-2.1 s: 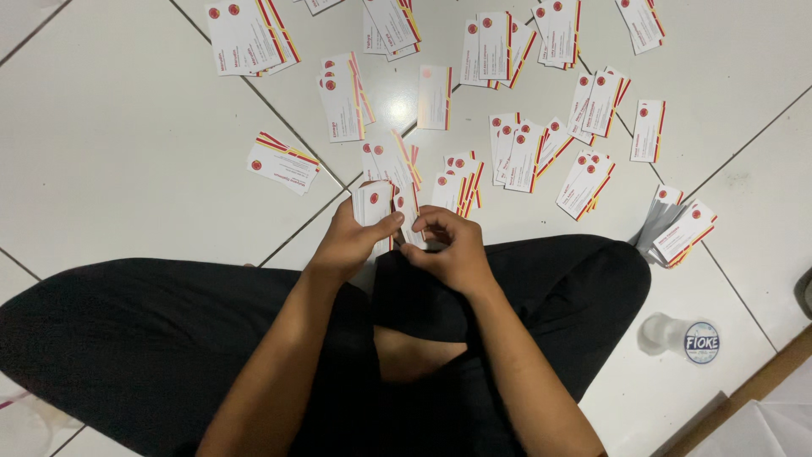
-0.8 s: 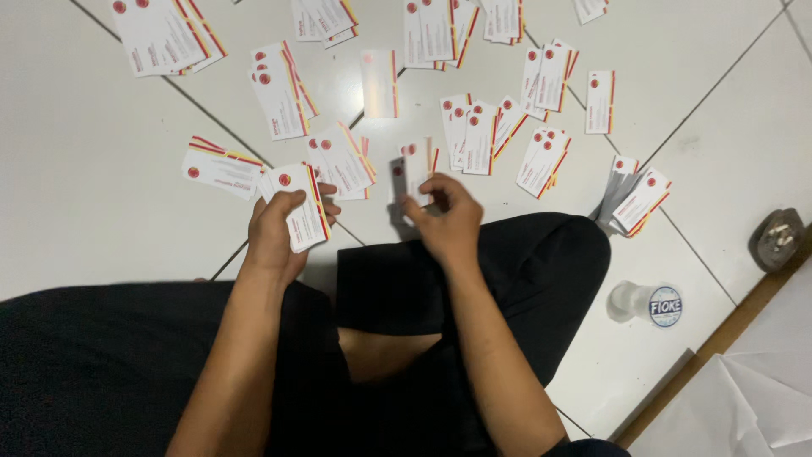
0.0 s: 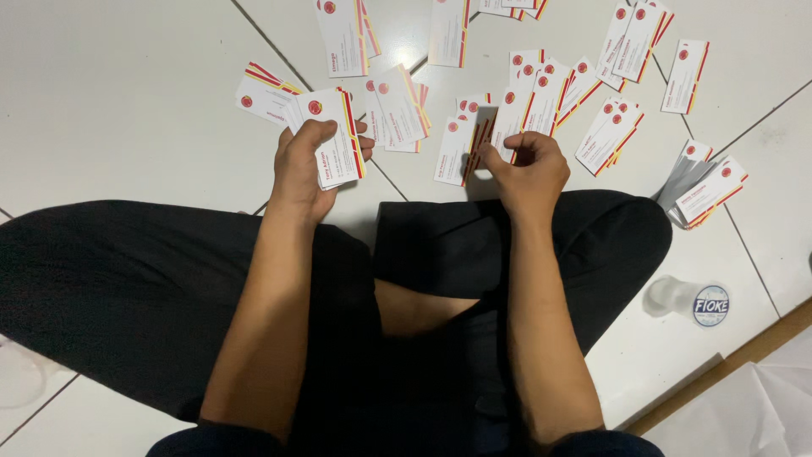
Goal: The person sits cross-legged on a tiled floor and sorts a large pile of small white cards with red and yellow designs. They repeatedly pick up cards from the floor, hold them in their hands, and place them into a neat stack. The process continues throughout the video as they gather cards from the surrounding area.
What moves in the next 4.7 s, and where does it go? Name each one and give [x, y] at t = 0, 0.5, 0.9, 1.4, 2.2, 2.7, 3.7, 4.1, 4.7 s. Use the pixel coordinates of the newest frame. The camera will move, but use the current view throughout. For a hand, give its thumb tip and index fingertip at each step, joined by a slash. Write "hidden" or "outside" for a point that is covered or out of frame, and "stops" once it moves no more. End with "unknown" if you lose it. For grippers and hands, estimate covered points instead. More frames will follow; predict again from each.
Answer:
thick stack of white cards: [330, 137] [332, 139] [333, 138] [331, 142] [381, 177] [388, 173] [347, 171] [346, 171] [338, 158]
small bunch of white cards: [510, 122] [498, 121] [487, 114] [462, 129] stops
small bunch of white cards: hidden hidden hidden hidden hidden hidden [399, 198] [397, 194] [382, 198]
left hand: [334, 124]/[344, 119] [340, 125]/[348, 118] [340, 126]/[348, 119] [333, 134]/[350, 121] [388, 185]/[387, 154] [385, 170]/[382, 144] [398, 181]/[376, 143] [383, 161]/[372, 136] [385, 167]/[361, 136]
right hand: [484, 146]/[509, 146] [472, 148]/[498, 145] [471, 155]/[485, 142] [481, 155]/[486, 152] [408, 180]/[413, 165] [418, 177]/[424, 163] [416, 173]/[418, 153] [420, 172]/[421, 147] [393, 172]/[398, 157]

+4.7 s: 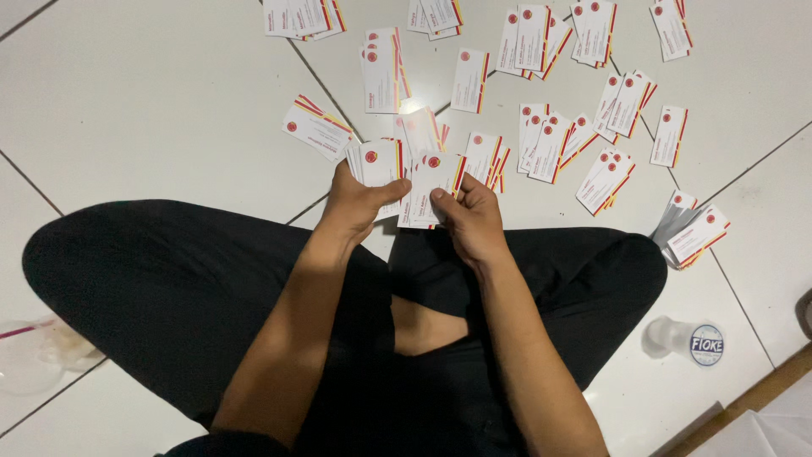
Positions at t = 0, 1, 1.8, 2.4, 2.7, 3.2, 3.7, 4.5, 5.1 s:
thick stack of white cards: [377, 171] [381, 166] [429, 190] [433, 198] [419, 178] [394, 174] [420, 204] [420, 199] [397, 198]
small bunch of white cards: [430, 190] [425, 191] [445, 200] [453, 195] [575, 155] [612, 176] [608, 183] stops
left hand: [417, 182]/[398, 155] [394, 198]/[397, 137] [449, 234]/[448, 169] [449, 233]/[448, 180] [453, 214]/[439, 158] [419, 177]/[414, 157] [431, 195]/[429, 187] [423, 202]/[426, 180] [425, 180]/[421, 170]
right hand: [427, 185]/[430, 173] [419, 195]/[417, 187] [446, 201]/[438, 186] [438, 218]/[439, 209] [550, 170]/[568, 163] [597, 170]/[614, 185] [429, 216]/[440, 194] [458, 198]/[458, 190] [451, 204]/[451, 188]

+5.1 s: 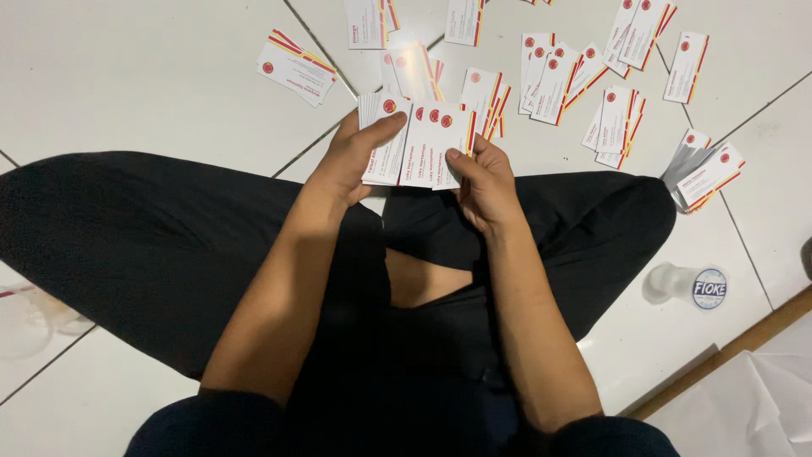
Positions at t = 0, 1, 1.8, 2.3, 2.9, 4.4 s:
thick stack of white cards: [383, 138] [287, 95] [408, 129] [416, 133] [404, 132] [417, 141]
small bunch of white cards: [436, 146] [365, 149] [433, 139] [431, 152] [435, 155] [444, 155]
left hand: [413, 114]/[410, 106] [276, 73]/[298, 70] [447, 185]/[428, 99] [439, 178]/[434, 105] [451, 182]/[437, 104] [456, 146]/[453, 127]
right hand: [444, 145]/[444, 127] [387, 162]/[374, 137] [429, 152]/[411, 134] [434, 146]/[434, 128] [429, 189]/[432, 166] [431, 202]/[447, 145]

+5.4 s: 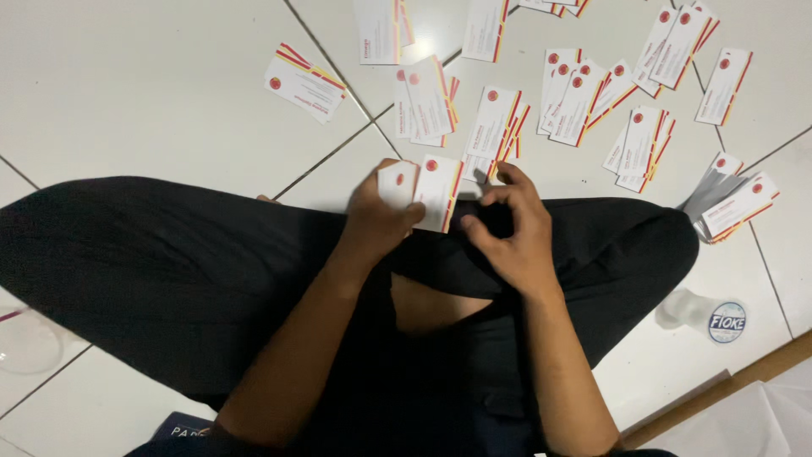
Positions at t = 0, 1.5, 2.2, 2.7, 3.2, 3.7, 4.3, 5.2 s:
thick stack of white cards: [397, 187] [411, 158] [412, 156] [416, 153] [449, 65] [446, 92] [464, 103] [395, 159]
small bunch of white cards: [436, 193] [467, 179] [466, 182] [471, 173] [511, 78] outside outside outside
left hand: [421, 210]/[414, 174] [442, 172]/[438, 140] [445, 173]/[435, 163] [452, 156]/[442, 154] [473, 44]/[471, 49] [464, 76]/[467, 73] [494, 82]/[486, 75] [429, 172]/[422, 127]
right hand: [467, 219]/[489, 204] [479, 186]/[480, 172] [480, 187]/[481, 176] [491, 177]/[496, 166] [542, 84]/[546, 72] outside [477, 122]/[485, 108] [462, 167]/[473, 143]

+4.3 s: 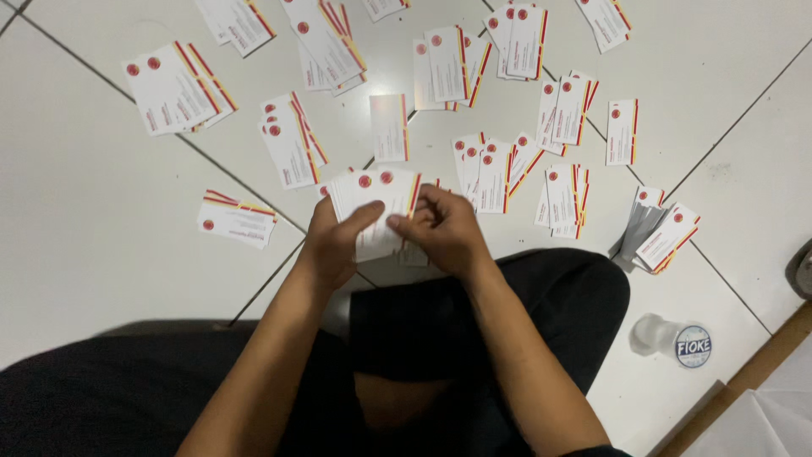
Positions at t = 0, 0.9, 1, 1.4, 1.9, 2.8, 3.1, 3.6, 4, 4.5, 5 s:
thick stack of white cards: [373, 212] [314, 285] [315, 287] [321, 278] [320, 285] [262, 291] [239, 271] [314, 296] [308, 296] [309, 299] [327, 282]
small bunch of white cards: hidden [379, 267] [382, 267] [383, 262] [376, 280] [325, 285] [356, 260] [354, 287] [353, 279] [357, 275] [372, 292]
left hand: [388, 198]/[385, 187] [346, 292]/[334, 250] [354, 294]/[334, 249] [338, 274]/[336, 246] [365, 290]/[339, 252] [210, 262]/[288, 245] [298, 302]/[264, 245] [366, 358]/[336, 264] [365, 354]/[334, 261] [361, 354]/[334, 265] [368, 301]/[355, 251]
right hand: [392, 223]/[398, 206] [378, 279]/[385, 252] [381, 280]/[388, 251] [386, 278]/[397, 251] [364, 297]/[369, 267] [345, 290]/[330, 280] [354, 278]/[344, 255] [355, 287]/[344, 275] [372, 273]/[360, 249] [363, 327]/[371, 294] [381, 339]/[384, 300]

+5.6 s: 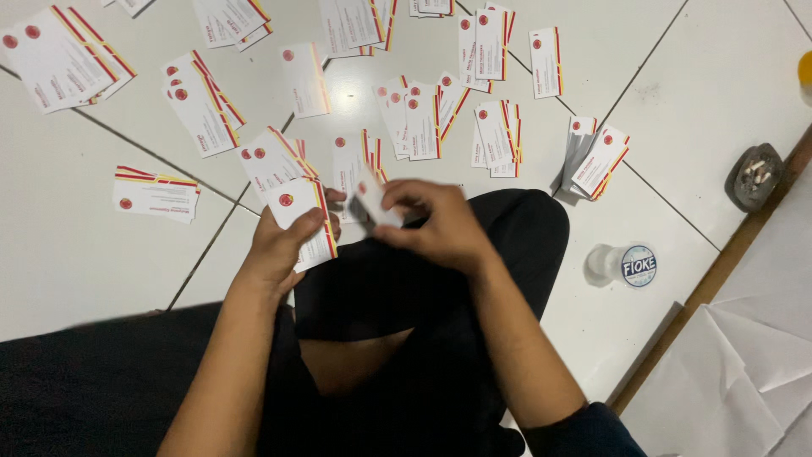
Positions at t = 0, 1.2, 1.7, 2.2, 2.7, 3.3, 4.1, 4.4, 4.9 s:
thick stack of white cards: [302, 222] [301, 223] [297, 227] [286, 222] [279, 241] [261, 249] [247, 242] [246, 241] [249, 233]
small bunch of white cards: [373, 203] [575, 56] [546, 62] [535, 68] stops
small bunch of white cards: hidden hidden hidden hidden hidden [325, 232] [319, 226] [327, 222] [305, 240]
left hand: [328, 214]/[328, 195] [316, 209]/[322, 195] [301, 213]/[320, 198] [300, 205]/[289, 191] [291, 240]/[283, 205] [289, 247]/[275, 211] [278, 239]/[264, 207] [281, 237]/[262, 207] [293, 236]/[261, 200]
right hand: [376, 232]/[387, 207] [578, 86]/[583, 60] [581, 78]/[571, 53] [296, 244]/[313, 195] [303, 238]/[310, 214] [316, 229]/[320, 200] [314, 229]/[318, 206] [317, 219]/[325, 206] [294, 244]/[295, 218]

